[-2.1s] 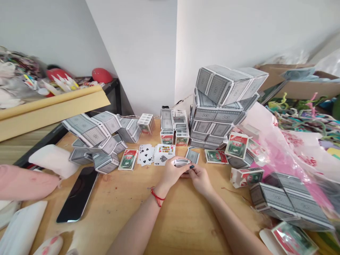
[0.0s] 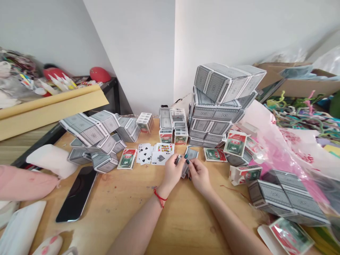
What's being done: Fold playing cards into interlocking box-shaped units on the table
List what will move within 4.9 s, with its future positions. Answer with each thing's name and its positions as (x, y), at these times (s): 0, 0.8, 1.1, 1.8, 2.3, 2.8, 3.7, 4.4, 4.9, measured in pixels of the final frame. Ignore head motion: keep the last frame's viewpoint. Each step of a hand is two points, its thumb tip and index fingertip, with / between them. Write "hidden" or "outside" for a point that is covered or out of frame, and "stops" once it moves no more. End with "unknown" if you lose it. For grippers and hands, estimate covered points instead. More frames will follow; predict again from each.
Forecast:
folded interlocking playing cards: (184, 167) (184, 169) (189, 170) (191, 172) (191, 170) (188, 171) (186, 157) stops
left hand: (185, 158)/(184, 162) (181, 157)/(180, 166) (184, 159)/(182, 169) (187, 165)/(185, 174) (186, 162)/(184, 170) (185, 161)/(182, 169) (184, 157)/(180, 157) (184, 159)/(180, 159) (180, 156)/(178, 157)
right hand: (189, 162)/(188, 169) (187, 166)/(189, 173) (193, 160)/(192, 164) (192, 160)/(191, 167) (198, 160)/(196, 170) (190, 163)/(191, 173) (195, 160)/(191, 163) (193, 159)/(193, 161) (192, 160)/(192, 159)

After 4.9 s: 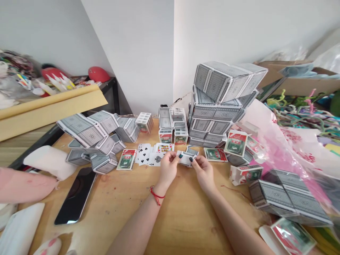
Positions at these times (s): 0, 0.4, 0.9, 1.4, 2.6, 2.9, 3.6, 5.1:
folded interlocking playing cards: (185, 159) (185, 166) (186, 168) (186, 166) (185, 168) (185, 169) (183, 171) (181, 163)
left hand: (180, 156)/(178, 157) (183, 159)/(184, 159) (182, 158)/(184, 158) (180, 159)/(182, 159) (180, 162)/(181, 162) (179, 162)/(181, 162) (179, 163)/(181, 163) (187, 162)/(186, 161)
right hand: (192, 160)/(192, 159) (189, 162)/(187, 161) (190, 162)/(191, 164) (190, 162)/(191, 162) (189, 164)/(188, 164) (189, 164)/(188, 164) (187, 167)/(188, 169) (189, 164)/(189, 166)

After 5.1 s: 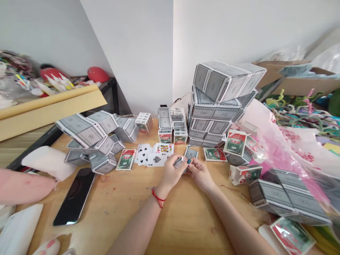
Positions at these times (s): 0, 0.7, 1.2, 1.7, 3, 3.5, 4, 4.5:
folded interlocking playing cards: (180, 163) (183, 165) (184, 169) (184, 174) (181, 168) (184, 167) (184, 168) (191, 164)
left hand: (186, 162)/(186, 161) (184, 160)/(185, 163) (183, 160)/(181, 169) (184, 163)/(179, 172) (181, 157)/(178, 166) (184, 161)/(184, 164) (180, 158)/(180, 166) (185, 163)/(184, 171)
right hand: (188, 164)/(189, 166) (186, 164)/(186, 166) (187, 164)/(188, 170) (185, 168)/(188, 176) (185, 166)/(185, 172) (188, 166)/(187, 168) (189, 166)/(187, 169) (191, 161)/(191, 164)

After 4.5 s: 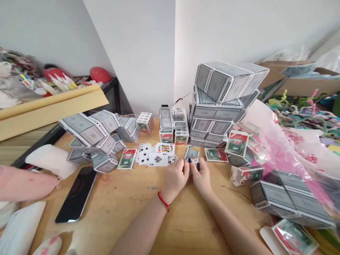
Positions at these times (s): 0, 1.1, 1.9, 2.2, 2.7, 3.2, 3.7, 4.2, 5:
folded interlocking playing cards: (192, 164) (193, 164) (191, 162) (190, 162) (189, 160) (188, 162) (190, 162) (187, 160) (195, 158)
left hand: (186, 163)/(185, 171) (189, 164)/(188, 163) (184, 163)/(188, 153) (185, 162)/(189, 155) (182, 159)/(186, 154) (181, 158)/(184, 153) (183, 161)/(188, 154) (179, 159)/(177, 153) (190, 166)/(188, 166)
right hand: (192, 161)/(192, 164) (199, 158)/(198, 167) (198, 158)/(194, 160) (192, 160)/(192, 155) (194, 160)/(191, 155) (193, 159)/(185, 156) (193, 161)/(189, 159) (194, 159)/(188, 157) (203, 156)/(197, 153)

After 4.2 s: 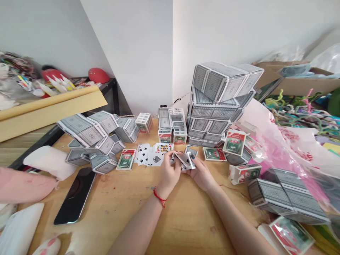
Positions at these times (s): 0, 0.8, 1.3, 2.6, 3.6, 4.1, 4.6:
folded interlocking playing cards: (185, 160) (194, 157) (188, 159) (189, 160) (191, 159) stops
left hand: (178, 158)/(176, 153) (188, 166)/(187, 165) (189, 168)/(186, 153) (188, 169)/(190, 153) (192, 169)/(190, 157) (195, 174)/(189, 155) (187, 160)/(188, 153)
right hand: (192, 158)/(186, 156) (201, 155)/(196, 152) (194, 157)/(194, 153) (190, 160)/(189, 152) (187, 162)/(187, 156) (189, 162)/(189, 154) (187, 167)/(191, 153)

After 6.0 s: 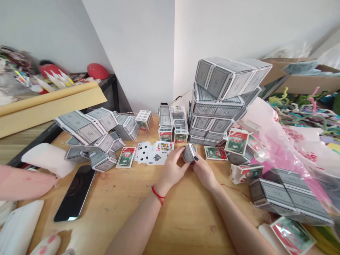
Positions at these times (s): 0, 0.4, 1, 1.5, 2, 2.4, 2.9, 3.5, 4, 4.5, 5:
folded interlocking playing cards: (190, 154) (191, 156) (191, 156) (192, 157) (192, 157) (192, 157) (189, 154) (190, 155) (191, 158) (190, 162) (190, 165)
left hand: (188, 163)/(187, 148) (187, 164)/(190, 150) (187, 164)/(190, 150) (188, 165)/(191, 151) (187, 165)/(193, 153) (186, 164)/(192, 152) (183, 161)/(186, 149) (184, 163)/(191, 152) (190, 162)/(187, 149) (189, 161)/(189, 165) (187, 158)/(183, 170)
right hand: (196, 159)/(188, 150) (196, 156)/(185, 155) (197, 156)/(189, 159) (198, 155)/(195, 164) (197, 155)/(192, 160) (198, 157)/(194, 152) (190, 160)/(190, 151) (190, 161)/(190, 156) (195, 157)/(192, 158) (194, 159)/(193, 168) (193, 159)/(195, 173)

